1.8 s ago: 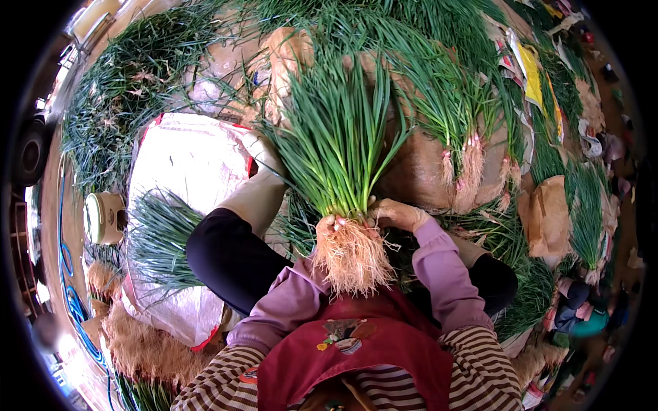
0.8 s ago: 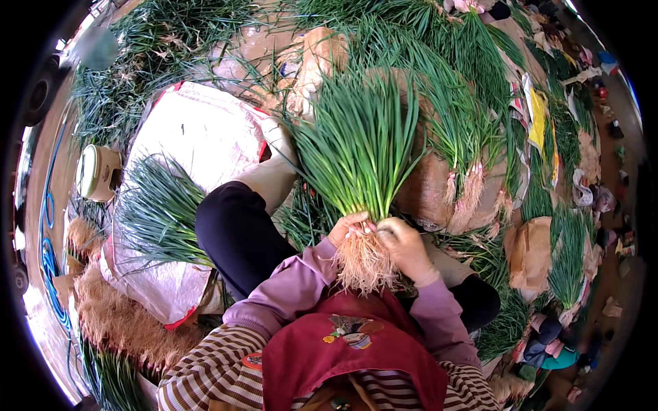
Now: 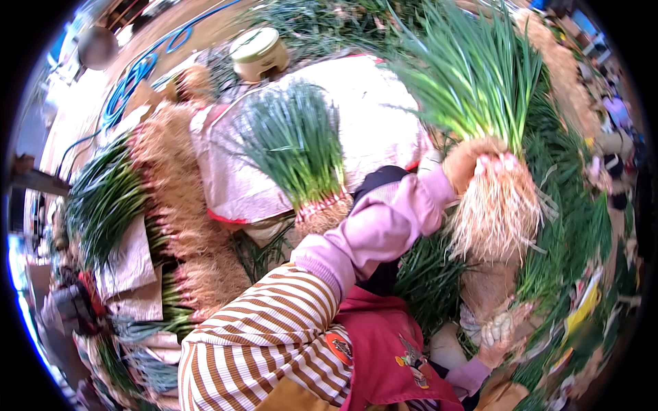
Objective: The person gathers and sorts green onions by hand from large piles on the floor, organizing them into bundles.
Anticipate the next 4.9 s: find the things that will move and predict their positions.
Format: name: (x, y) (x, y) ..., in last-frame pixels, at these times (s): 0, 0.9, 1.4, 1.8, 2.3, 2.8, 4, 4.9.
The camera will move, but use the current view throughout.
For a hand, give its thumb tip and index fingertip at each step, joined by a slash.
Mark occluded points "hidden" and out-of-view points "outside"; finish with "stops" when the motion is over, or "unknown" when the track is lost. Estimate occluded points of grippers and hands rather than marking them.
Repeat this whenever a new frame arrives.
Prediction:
large bundle of green onions: (485, 121) (332, 127) (353, 136) (366, 136) stops
small bunch of green onions: hidden hidden hidden (530, 279) (512, 279) (502, 277) (493, 229) (477, 261)
left hand: (495, 146)/(503, 149) (347, 181)/(349, 186) (323, 190)/(323, 189) (314, 190)/(310, 188) (466, 193)/(473, 184) (473, 298)/(477, 293) (489, 247)/(495, 250) (467, 294)/(464, 294)
right hand: (502, 320)/(497, 315) (464, 297)/(459, 295) (451, 302)/(448, 300) (514, 302)/(517, 302) (484, 296)/(483, 295) (477, 303)/(476, 300) (525, 303)/(522, 304) (472, 288)/(468, 292)

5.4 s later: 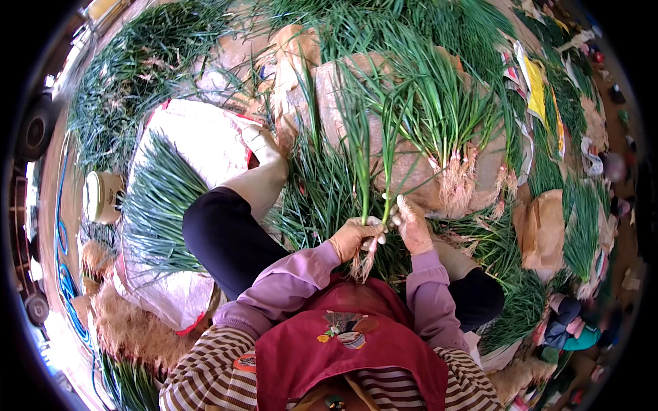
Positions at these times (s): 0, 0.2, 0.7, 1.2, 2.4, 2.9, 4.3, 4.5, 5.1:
small bunch of green onions: (367, 190) (372, 188) (341, 175) (351, 187) (359, 195) (336, 176) (353, 180) (353, 181) (349, 186)
left hand: (382, 225)/(386, 230) (384, 229)/(386, 232) (360, 195)/(365, 195) (374, 211)/(373, 214) (376, 226)/(381, 227) (356, 193)/(361, 189) (379, 211)/(377, 206) (378, 214)/(374, 214) (368, 211)/(370, 208)
right hand: (402, 198)/(391, 201) (391, 207)/(387, 210) (432, 169)/(438, 164) (372, 200)/(375, 209) (383, 187)/(376, 191) (394, 226)/(398, 220) (393, 192)/(388, 195) (376, 194)/(378, 197) (383, 176)/(372, 185)

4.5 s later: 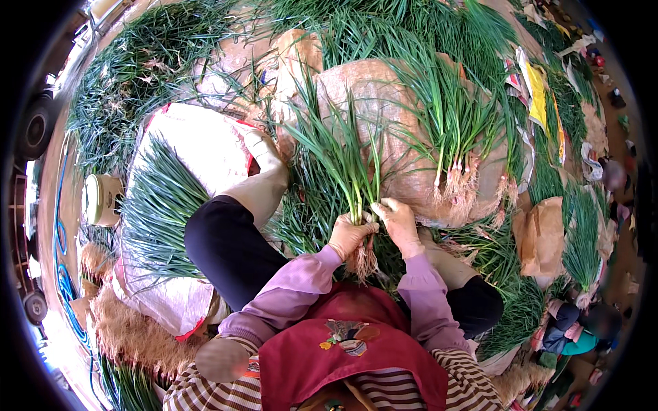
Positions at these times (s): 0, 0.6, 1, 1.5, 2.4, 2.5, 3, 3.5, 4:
small bunch of green onions: (353, 191) (349, 197) (346, 194) (344, 200) (324, 171) (330, 178) (349, 193) (355, 198) (354, 183)
left hand: (378, 225)/(374, 225) (367, 222)/(370, 219) (364, 221)/(366, 219) (366, 225)/(367, 231) (344, 185)/(350, 183) (360, 198)/(363, 188) (374, 220)/(373, 219) (377, 228)/(377, 227) (374, 210)/(377, 204)
right hand: (376, 205)/(378, 208) (383, 187)/(372, 196) (368, 238)/(371, 241) (383, 232)/(383, 232) (433, 182)/(440, 180) (423, 187)/(427, 188) (378, 208)/(375, 214) (381, 197)/(374, 201) (453, 164)/(456, 167)

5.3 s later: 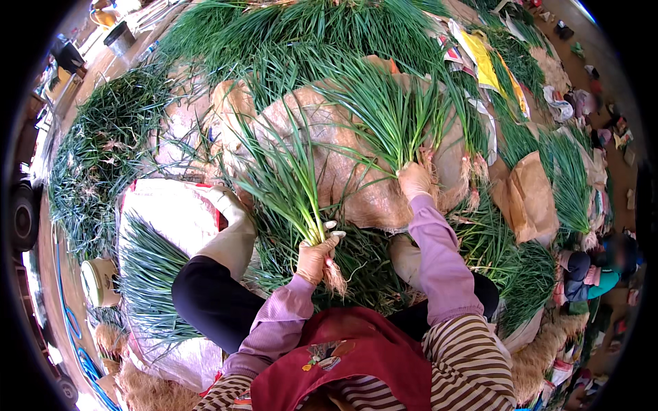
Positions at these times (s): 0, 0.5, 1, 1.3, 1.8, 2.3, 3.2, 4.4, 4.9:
small bunch of green onions: (306, 211) (313, 219) (310, 222) (311, 221) (310, 217) (309, 226) (305, 214) (311, 226) (314, 215)
left hand: (335, 238)/(332, 225) (341, 243)/(340, 242) (337, 249)/(334, 250) (337, 246)/(334, 249) (338, 245)/(336, 238) (337, 245)/(339, 249) (338, 241)/(337, 231) (338, 247)/(336, 252) (341, 243)/(340, 238)
right hand: (395, 172)/(402, 171) (347, 229)/(347, 236) (349, 249)/(354, 250) (342, 237)/(351, 240) (383, 167)/(384, 170) (341, 233)/(342, 240) (405, 169)/(409, 168) (343, 235)/(347, 239) (420, 165)/(421, 166)

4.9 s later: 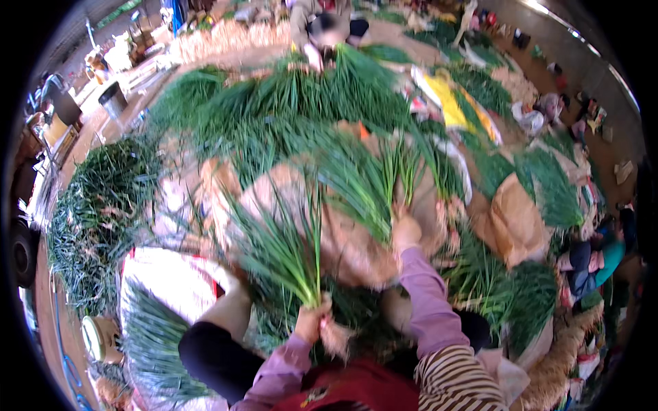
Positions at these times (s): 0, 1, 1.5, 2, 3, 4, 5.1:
small bunch of green onions: (301, 279) (290, 286) (283, 279) (280, 280) (303, 288) (304, 290) (303, 293)
left hand: (329, 302)/(328, 298) (316, 301)/(315, 304) (313, 304)/(307, 291) (312, 300)/(311, 296) (328, 305)/(328, 295) (329, 315)/(332, 311) (327, 315)/(334, 319)
right hand: (396, 220)/(397, 220) (349, 296)/(355, 292) (377, 236)/(379, 234) (400, 239)/(401, 236) (343, 307)/(344, 307) (353, 308)/(354, 301) (343, 303)/(346, 297)

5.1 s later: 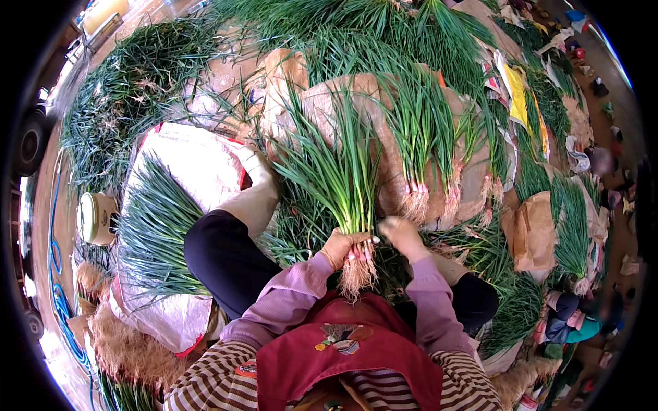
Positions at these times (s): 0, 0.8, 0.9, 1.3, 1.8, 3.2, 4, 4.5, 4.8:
small bunch of green onions: (352, 203) (349, 204) (343, 203) (345, 204) (345, 200) (347, 208) (345, 208) (344, 210) (333, 208)
left hand: (369, 234)/(372, 241) (365, 238)/(366, 243) (365, 238)/(364, 244) (363, 241)/(359, 248) (365, 231)/(365, 231) (363, 247)/(357, 249) (363, 242)/(361, 246) (358, 243)/(362, 240) (356, 230)/(356, 238)
right hand: (381, 230)/(384, 225) (374, 239)/(378, 238) (375, 250)/(380, 247) (365, 225)/(362, 230) (426, 185)/(427, 186) (352, 272)/(357, 276) (367, 270)/(366, 267) (376, 221)/(373, 221) (514, 243)/(516, 242)

